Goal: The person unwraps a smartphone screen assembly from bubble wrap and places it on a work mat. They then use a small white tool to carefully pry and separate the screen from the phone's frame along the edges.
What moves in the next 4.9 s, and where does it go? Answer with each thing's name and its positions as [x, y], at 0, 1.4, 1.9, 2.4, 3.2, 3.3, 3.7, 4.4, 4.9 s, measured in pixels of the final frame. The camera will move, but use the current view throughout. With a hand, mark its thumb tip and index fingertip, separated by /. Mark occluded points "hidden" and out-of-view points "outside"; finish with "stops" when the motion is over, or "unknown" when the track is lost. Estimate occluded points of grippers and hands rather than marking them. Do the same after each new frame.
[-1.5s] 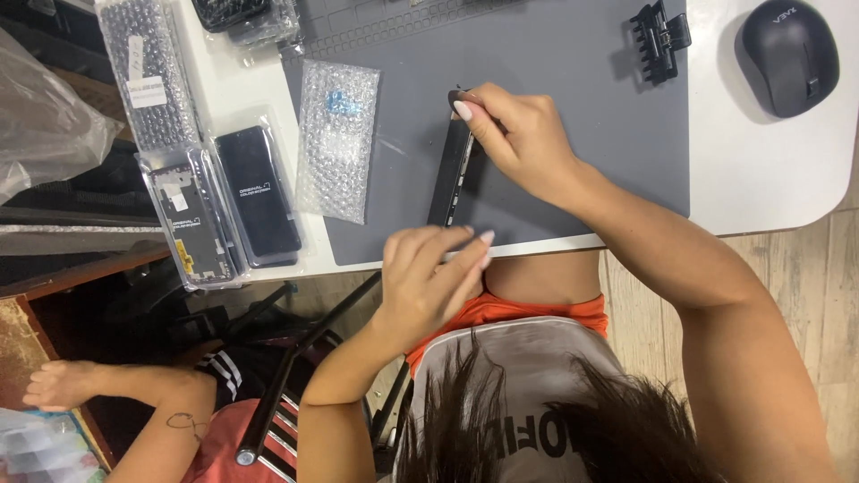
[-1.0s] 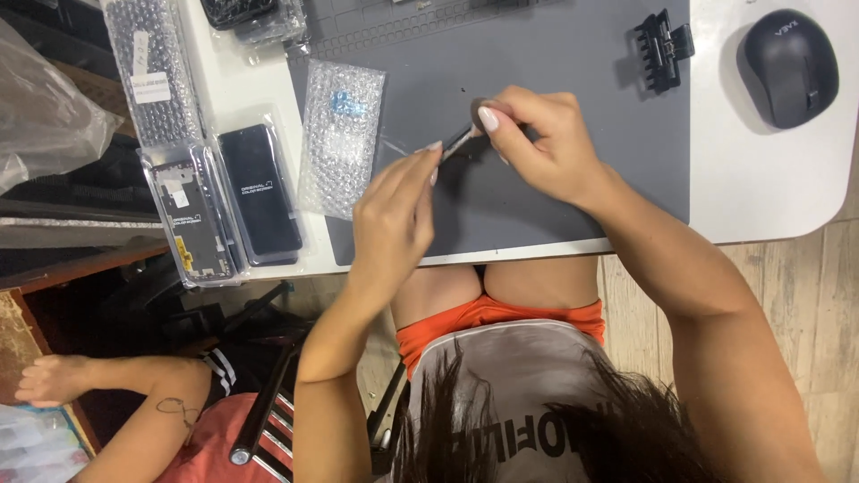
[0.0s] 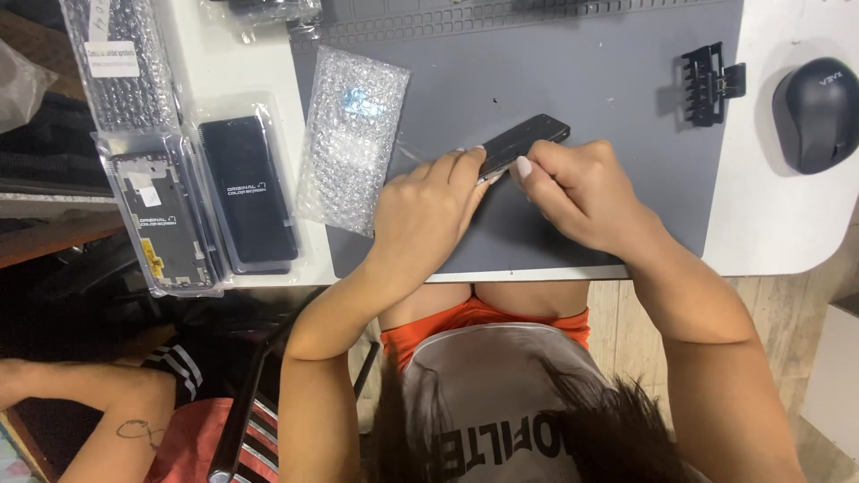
black smartphone screen and frame assembly: [489, 158] [499, 143] [507, 141] [518, 182] [521, 185] [521, 186] [513, 202] [529, 157] [525, 143]
small white pry pick: hidden hidden hidden [514, 164] [519, 156] [519, 154] [547, 141] [553, 150] [521, 170]
left hand: [490, 182]/[478, 155] [500, 167]/[481, 143] [502, 179]/[500, 133] [546, 231]/[511, 170] [519, 179]/[538, 117] [524, 184]/[537, 121] [507, 188]/[478, 166] [513, 177]/[491, 178] [507, 171]/[498, 164]
right hand: [525, 160]/[538, 198] [524, 149]/[535, 187] [517, 152]/[527, 189] [524, 149]/[525, 190] [526, 139]/[525, 173] [525, 140]/[525, 174] [553, 131]/[559, 167] [552, 158]/[544, 166] [529, 166]/[549, 192]

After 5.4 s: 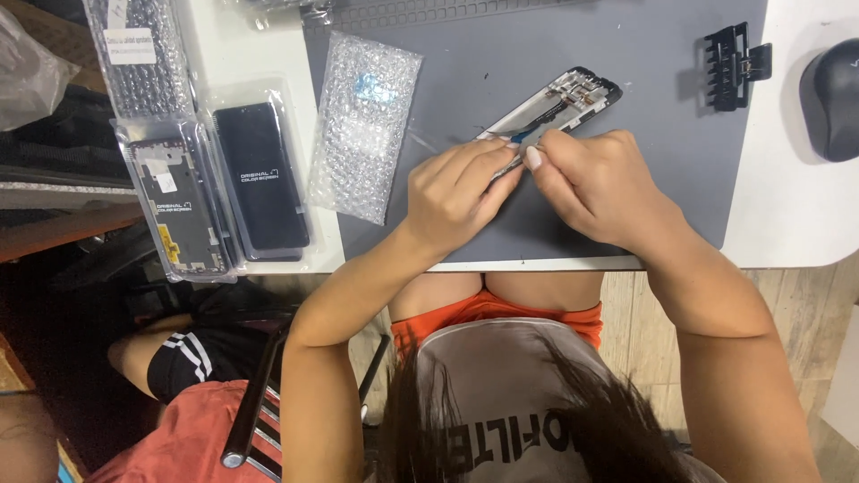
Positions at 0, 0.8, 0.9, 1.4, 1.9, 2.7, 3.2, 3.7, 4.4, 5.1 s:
black smartphone screen and frame assembly: [533, 130] [534, 133] [534, 135] [533, 139] [531, 139] [532, 140] [532, 139] [527, 145] [534, 196] [516, 170]
small white pry pick: hidden hidden hidden hidden hidden hidden hidden [551, 157] [542, 189] [556, 146]
left hand: [524, 164]/[513, 155] [518, 160]/[511, 153] [521, 165]/[515, 156] [524, 168]/[517, 159] [521, 170]/[515, 161] [524, 172]/[514, 163] [527, 173]/[517, 164] [529, 170]/[516, 167] [535, 197]/[525, 183] [531, 189]/[484, 75]
right hand: [537, 151]/[554, 178] [550, 153]/[558, 176] [544, 151]/[561, 180] [541, 160]/[553, 185] [537, 162]/[548, 187] [536, 163]/[551, 190] [536, 165]/[548, 192] [553, 159]/[557, 197] [550, 187]/[560, 216] [553, 133]/[574, 159]

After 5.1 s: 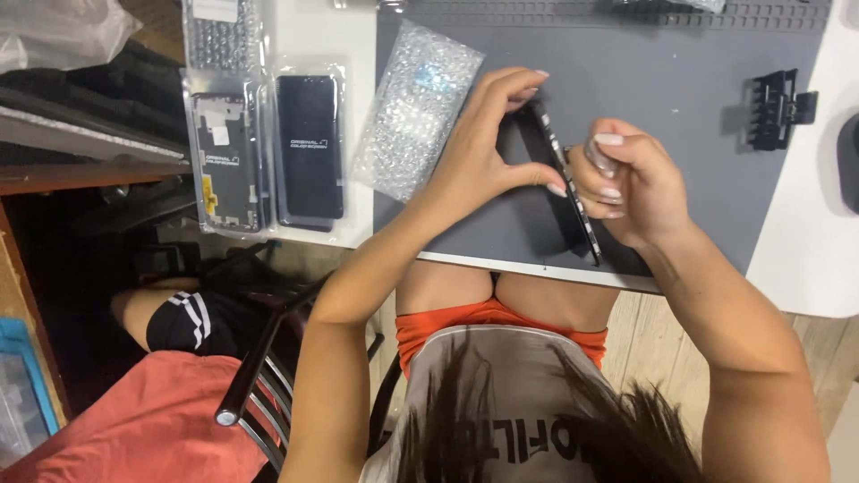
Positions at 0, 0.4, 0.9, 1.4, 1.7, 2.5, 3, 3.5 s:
black smartphone screen and frame assembly: [557, 172] [546, 165] [538, 159] [573, 139] [565, 148] [560, 145] [559, 141] [560, 137]
small white pry pick: [600, 154] [605, 148] [617, 145] [603, 138] [610, 145] [586, 168] [582, 163] [577, 159]
left hand: [568, 193]/[543, 79] [574, 199]/[578, 96] [538, 179]/[550, 138] [551, 149]/[557, 133] [555, 158]/[543, 143] [551, 159]/[553, 143] [550, 152]/[550, 137] [558, 139]/[549, 136]
right hand: [599, 141]/[615, 169] [604, 136]/[614, 166] [618, 137]/[618, 165] [602, 140]/[608, 136] [610, 145]/[607, 144] [594, 149]/[591, 210] [594, 145]/[590, 213] [592, 140]/[591, 208]

